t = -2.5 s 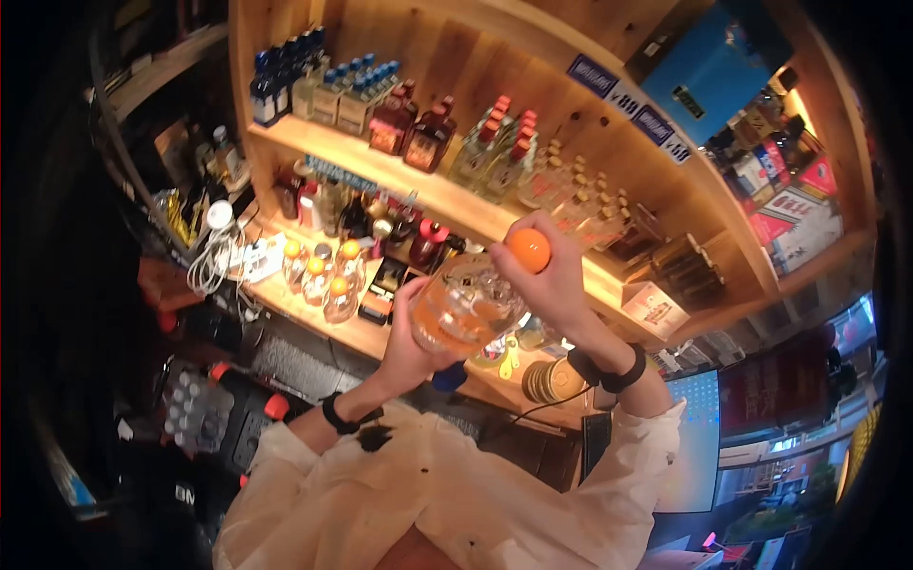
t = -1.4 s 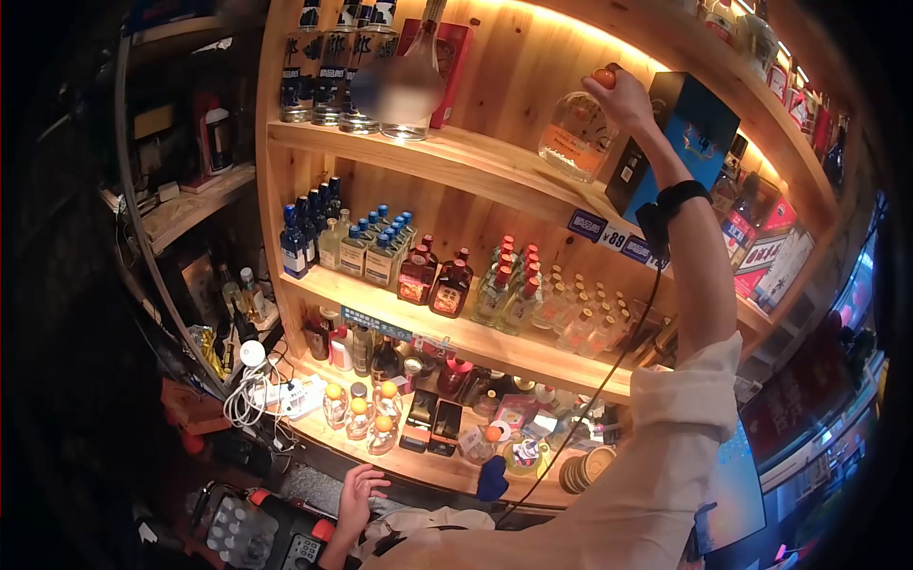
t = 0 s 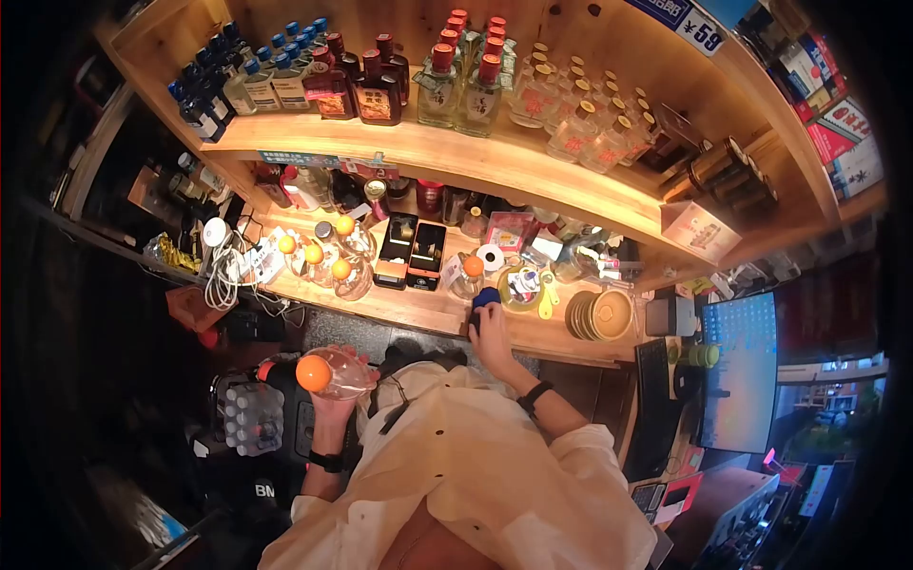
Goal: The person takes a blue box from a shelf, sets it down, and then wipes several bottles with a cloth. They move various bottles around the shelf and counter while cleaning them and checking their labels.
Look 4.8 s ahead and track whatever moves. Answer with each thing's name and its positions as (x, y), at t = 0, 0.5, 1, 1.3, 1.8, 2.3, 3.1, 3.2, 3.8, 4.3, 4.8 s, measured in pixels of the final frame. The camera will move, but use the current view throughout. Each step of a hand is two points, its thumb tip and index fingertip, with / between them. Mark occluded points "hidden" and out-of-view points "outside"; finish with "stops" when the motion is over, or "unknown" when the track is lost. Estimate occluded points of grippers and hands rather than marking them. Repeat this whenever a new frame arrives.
clear liquor bottle with orange cap and orange label: (340, 373) (351, 371) (340, 355) (333, 355) (311, 340) (279, 351) (281, 343) (281, 346) (303, 360) (312, 372) (306, 376)
dark blue cloth: (485, 304) (487, 319) outside outside outside outside outside outside outside (504, 282) outside
left hand: (307, 360)/(335, 348) (306, 354)/(342, 344) (304, 324)/(340, 329) (292, 329)/(329, 333) (273, 310)/(310, 311) (245, 330)/(282, 322) (247, 327)/(280, 320) (245, 333)/(277, 325) (265, 339)/(308, 339) (273, 350)/(311, 347) (265, 358)/(296, 352)
right hand: (467, 328)/(474, 310) (492, 311)/(496, 300) unknown

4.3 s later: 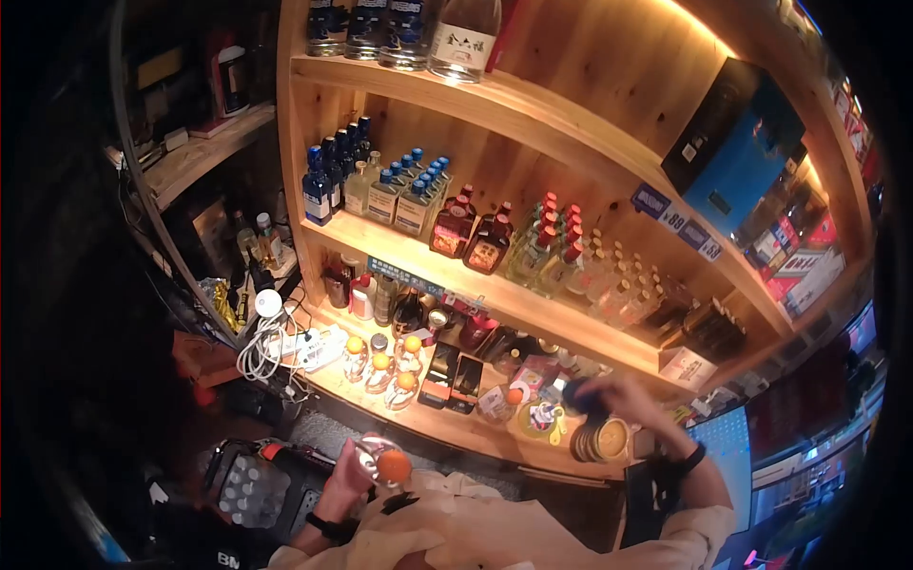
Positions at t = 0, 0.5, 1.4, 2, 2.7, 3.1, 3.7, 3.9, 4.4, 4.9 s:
clear liquor bottle with orange cap and orange label: (379, 462) (369, 465) (376, 460) (462, 427) (522, 427) (470, 469) (475, 446) (495, 439) (635, 349) (673, 118)
dark blue cloth: (583, 398) (530, 106) (544, 411) (502, 441) hidden hidden hidden hidden (505, 437) (505, 437)
left hand: (345, 435)/(380, 440) (329, 441)/(361, 442) (338, 433)/(373, 434) (431, 411)/(458, 404) (489, 422)/(506, 409) (475, 487)/(450, 458) (482, 470)/(465, 437) (503, 464)/(490, 427) (482, 443)/(483, 418) (459, 437)/(469, 428)
right hand: (606, 395)/(581, 393) (536, 85)/(515, 63) (557, 392)/(551, 382) (513, 433)/(515, 417) (530, 410)/(524, 400) (470, 442)/(462, 437) (481, 424)/(473, 415) (507, 421)/(502, 411) (679, 322)/(661, 307) (693, 60)/(690, 63)

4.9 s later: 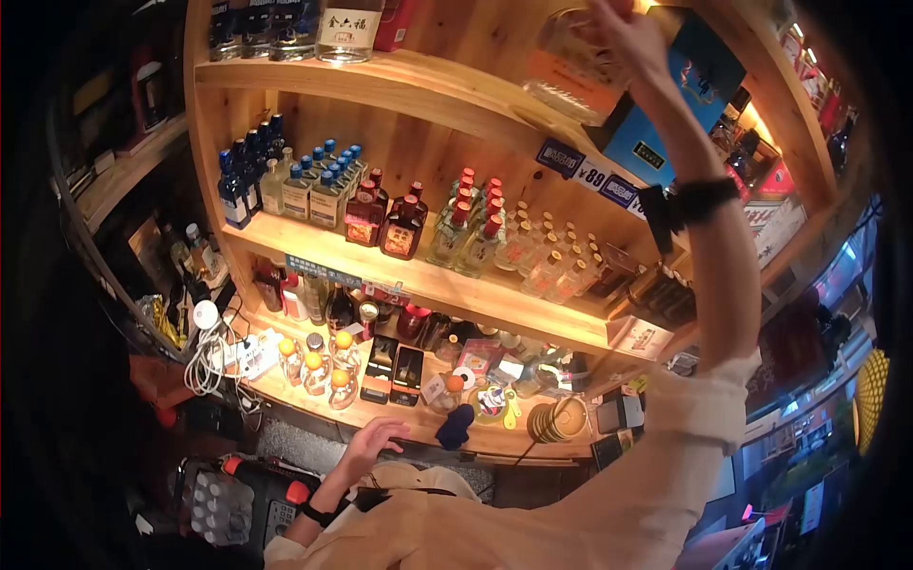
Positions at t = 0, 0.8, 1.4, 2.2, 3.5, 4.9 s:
clear liquor bottle with orange cap and orange label: (578, 64) (545, 71) (541, 75) hidden hidden (541, 65)
clear liquor bottle with orange cap and orange label: (341, 389) (341, 389) (341, 388) (341, 386) (437, 378) (522, 367)
left hand: (389, 432)/(401, 422) (347, 416)/(360, 406) (319, 400)/(324, 399) (349, 386)/(337, 364) (465, 354)/(452, 330) (598, 334)/(578, 321)
right hand: outside/(594, 5) (517, 57)/(578, 42) (552, 53)/(569, 37) (440, 433)/(439, 416) (500, 361)/(474, 333) (567, 360)/(517, 359)

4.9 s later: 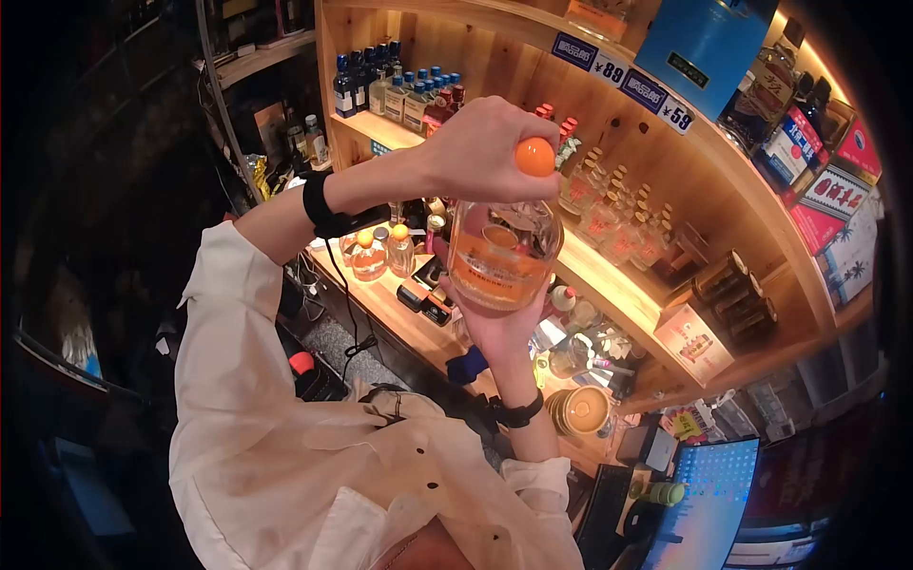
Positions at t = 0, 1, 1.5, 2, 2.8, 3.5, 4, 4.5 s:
clear liquor bottle with orange cap and orange label: (504, 249) hidden hidden hidden outside outside outside outside

